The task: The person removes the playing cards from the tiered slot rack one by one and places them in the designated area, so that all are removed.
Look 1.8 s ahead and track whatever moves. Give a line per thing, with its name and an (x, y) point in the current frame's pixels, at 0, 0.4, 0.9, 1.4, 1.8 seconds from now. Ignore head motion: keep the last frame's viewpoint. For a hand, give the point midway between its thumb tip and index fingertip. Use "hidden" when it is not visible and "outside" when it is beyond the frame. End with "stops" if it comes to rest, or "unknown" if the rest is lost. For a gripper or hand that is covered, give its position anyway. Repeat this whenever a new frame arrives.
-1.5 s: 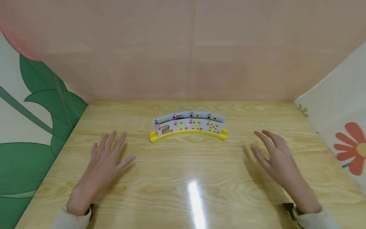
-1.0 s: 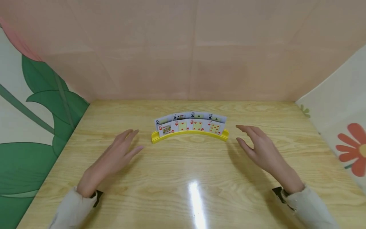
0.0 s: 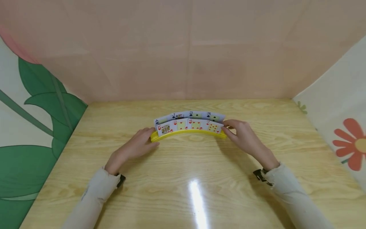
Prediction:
seven of diamonds playing card: (213, 128) (214, 127) (215, 127) (216, 125) (230, 117)
right hand: (228, 127) (230, 127) (230, 127) (232, 124) (248, 115)

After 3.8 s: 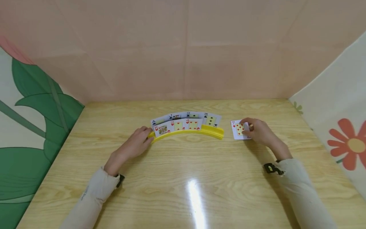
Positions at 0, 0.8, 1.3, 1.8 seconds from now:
seven of diamonds playing card: (240, 129) (234, 123) stops
right hand: (248, 128) (243, 122) (242, 123) (240, 119)

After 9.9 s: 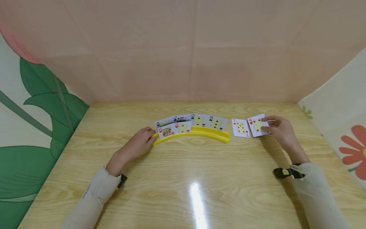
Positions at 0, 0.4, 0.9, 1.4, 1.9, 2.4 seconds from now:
right hand: (269, 124) (268, 127) (267, 128) (264, 129) (263, 130) (262, 123)

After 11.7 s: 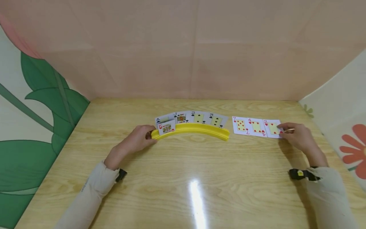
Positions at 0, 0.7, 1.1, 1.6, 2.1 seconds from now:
right hand: (286, 130) (284, 131) (286, 129) (280, 122) (260, 120)

